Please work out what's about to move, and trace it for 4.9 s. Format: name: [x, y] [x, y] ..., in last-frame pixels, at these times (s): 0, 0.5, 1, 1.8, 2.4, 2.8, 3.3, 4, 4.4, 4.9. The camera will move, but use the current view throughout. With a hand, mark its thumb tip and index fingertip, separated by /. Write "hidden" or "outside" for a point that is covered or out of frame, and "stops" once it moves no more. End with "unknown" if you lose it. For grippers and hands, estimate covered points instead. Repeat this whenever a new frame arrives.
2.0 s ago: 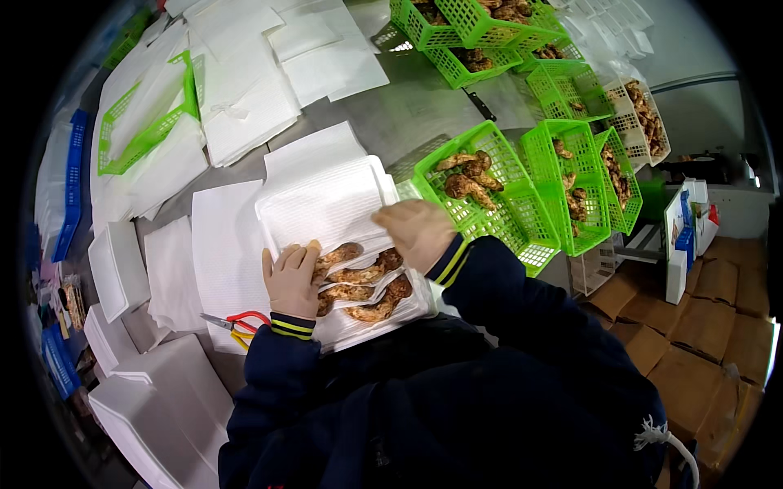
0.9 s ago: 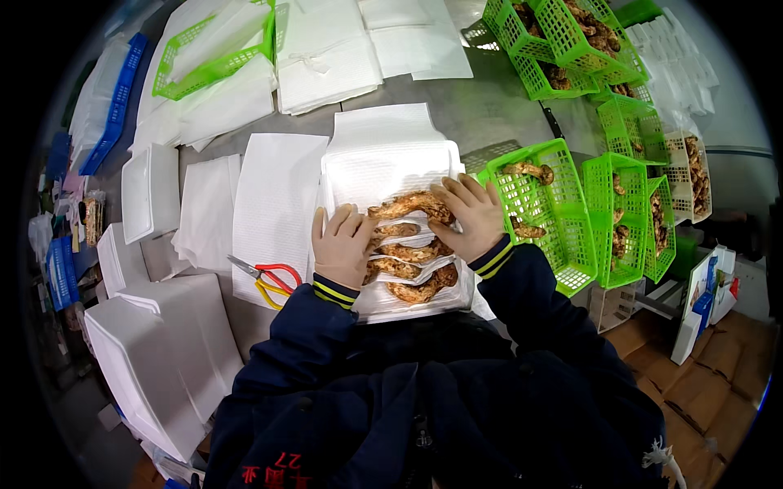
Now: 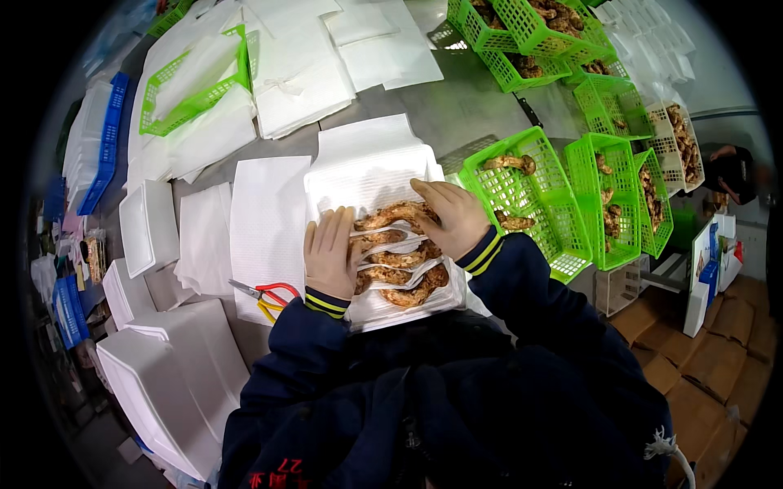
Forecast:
long matsutake mushroom with dark cap: [394, 215] [491, 172] [543, 211] stops
thick matsutake mushroom: [514, 221] hidden hidden [448, 193] [405, 212] [400, 215] stops
left hand: [359, 244]/[351, 212] [345, 248]/[346, 226] [347, 240]/[335, 231] [422, 244]/[409, 193] [381, 216]/[385, 193] [370, 224]/[373, 200] [362, 229]/[362, 196] [406, 243]/[409, 200] [364, 239]/[354, 205] [334, 256]/[321, 229]
right hand: [416, 223]/[414, 183] [502, 183]/[507, 164] [488, 227]/[477, 204] [460, 179]/[470, 166] [439, 206]/[439, 176] [420, 226]/[420, 190] [440, 228]/[442, 191] [449, 278]/[446, 258] [445, 280]/[439, 263] [421, 294]/[412, 278]

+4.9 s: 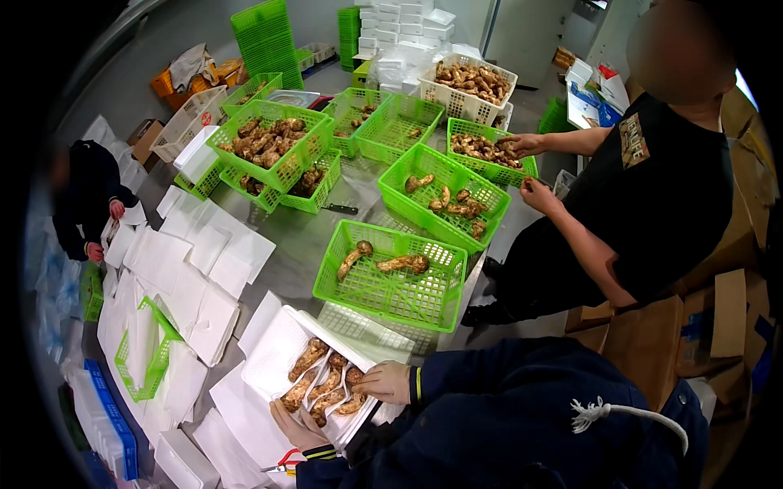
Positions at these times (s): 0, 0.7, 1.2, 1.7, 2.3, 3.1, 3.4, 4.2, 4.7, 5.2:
curved matsutake mushroom with round cap: [354, 258] [354, 258] [354, 258] [354, 258] [354, 258] [354, 258] [354, 258] [368, 258] [284, 353] [290, 365]
long pleated white paper liner: [284, 347] [284, 347] [284, 347] [284, 347] [291, 357] [296, 363] stops
left hand: [299, 412]/[277, 401] [297, 414]/[277, 403] [302, 411]/[281, 402] [275, 405]/[251, 400] [250, 380]/[252, 368] [279, 387]/[267, 384] [293, 385]/[283, 376] [260, 394]/[247, 385] [294, 377]/[256, 362] [297, 389]/[268, 369]
right hand: [370, 393]/[353, 389] [371, 392]/[354, 390] [377, 391]/[360, 390] [332, 338]/[324, 328] [296, 326]/[293, 316] [321, 337]/[325, 325] [314, 358]/[305, 343] [368, 262]/[369, 256] [290, 350]/[283, 336] [299, 360]/[291, 356]

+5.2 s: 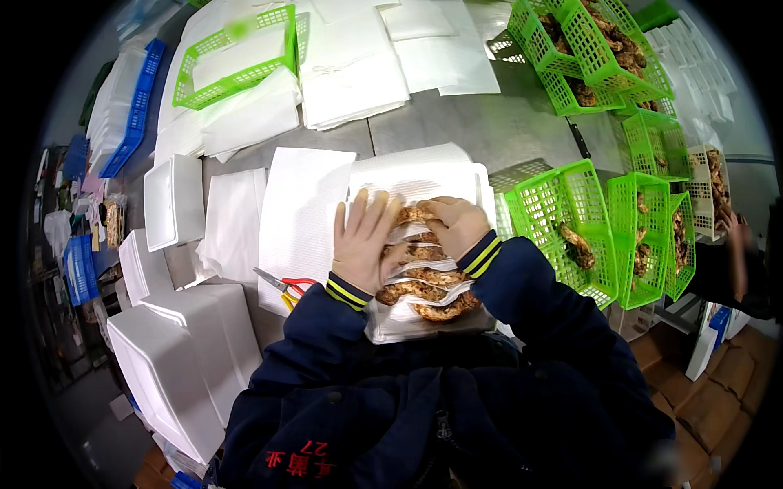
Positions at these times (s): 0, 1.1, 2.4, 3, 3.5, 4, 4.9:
long matsutake mushroom with dark cap: [576, 244] [576, 244] [576, 244] [572, 240] [560, 210] [437, 189] [441, 196]
long pleated white paper liner: [418, 227] [421, 203] [427, 195] [422, 204] [422, 204] [422, 204] [423, 211]
left hand: [400, 246]/[394, 201] [370, 205]/[366, 185] [414, 222]/[420, 195] [406, 213]/[414, 188] [405, 216]/[409, 191] [403, 215]/[404, 190] [368, 179]/[359, 192]
right hand: [428, 219]/[423, 206] [456, 200]/[474, 160] [434, 215]/[447, 192] [574, 258]/[587, 245] [553, 238]/[570, 213] [468, 217]/[454, 186] [459, 172]/[470, 163]

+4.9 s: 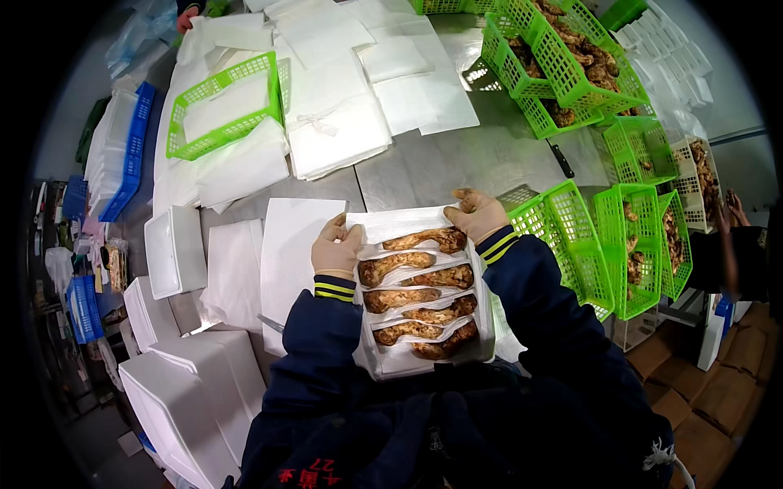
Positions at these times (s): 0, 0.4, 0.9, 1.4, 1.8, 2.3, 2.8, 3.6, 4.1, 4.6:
white foam packing box: [420, 291] [422, 288] [433, 272] stops
long pleated white paper liner: [415, 252] [417, 249] [419, 270] stops
thin white tissue sheet: [232, 273] [232, 273] [232, 273] [232, 273] [232, 273] [232, 273] [232, 273] [233, 273] [215, 241] [193, 210]
left hand: [359, 226]/[352, 239] [362, 235]/[342, 210] [426, 299]/[398, 245] [515, 298]/[486, 226] [508, 279]/[481, 203] [505, 338]/[505, 285] [332, 287]/[374, 207] [266, 277]/[245, 271] [212, 261]/[209, 259] [175, 242]/[171, 233]
right hand: [446, 211]/[456, 200] [456, 212]/[465, 175] [476, 272]/[476, 239] [563, 420]/[489, 340] outside [537, 438]/[427, 385] [454, 274]/[376, 241] [458, 249]/[452, 266] [321, 227]/[318, 231] [230, 229]/[241, 167]

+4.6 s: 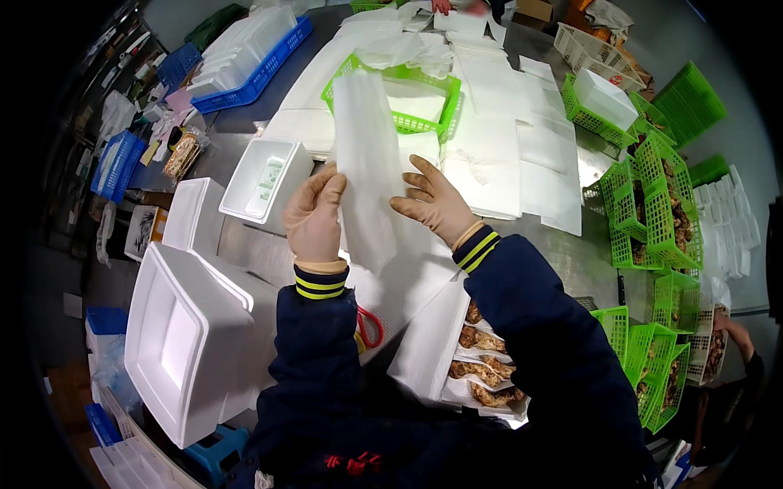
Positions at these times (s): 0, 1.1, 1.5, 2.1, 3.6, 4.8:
thin white tissue sheet: [367, 165] [538, 228] [522, 260] [528, 284] [526, 288] [531, 292]
left hand: [335, 179]/[332, 168] [482, 272]/[470, 266] [506, 263]/[501, 219] [499, 281]/[515, 276] [490, 300]/[509, 267] [511, 293]/[512, 285]
right hand: [392, 206]/[414, 161] [550, 257]/[569, 221] [530, 269]/[528, 237] [543, 286]/[536, 263] [535, 314]/[558, 278] [556, 302]/[568, 285]

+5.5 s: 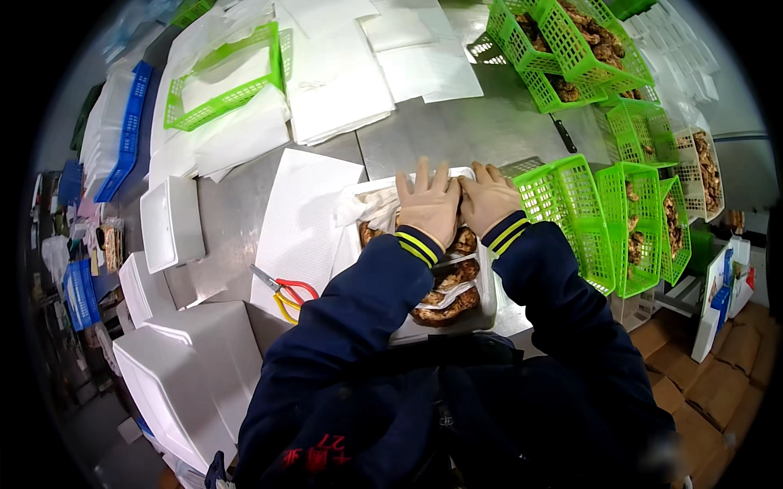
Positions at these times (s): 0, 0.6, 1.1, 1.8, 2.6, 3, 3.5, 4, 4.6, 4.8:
thin white tissue sheet: [394, 200] [401, 197] [411, 191] [416, 191] [400, 198] [403, 192] [413, 189] [421, 190] [400, 194] [399, 194]
left hand: [451, 209]/[454, 176] [366, 209]/[369, 192] [403, 214]/[399, 201] [403, 224]/[397, 194] [458, 216]/[444, 182] [359, 221]/[358, 206] [399, 201]/[397, 186] [390, 208]/[396, 188] [391, 234]/[397, 215] [392, 235]/[398, 217]
right hand: [466, 199]/[463, 178] [456, 211]/[455, 189] [455, 222]/[445, 190] [453, 220]/[437, 198] [462, 214]/[461, 182] [475, 198]/[470, 172] [450, 214]/[446, 199] [454, 221]/[445, 205] [426, 193]/[418, 178] [421, 188]/[412, 170]

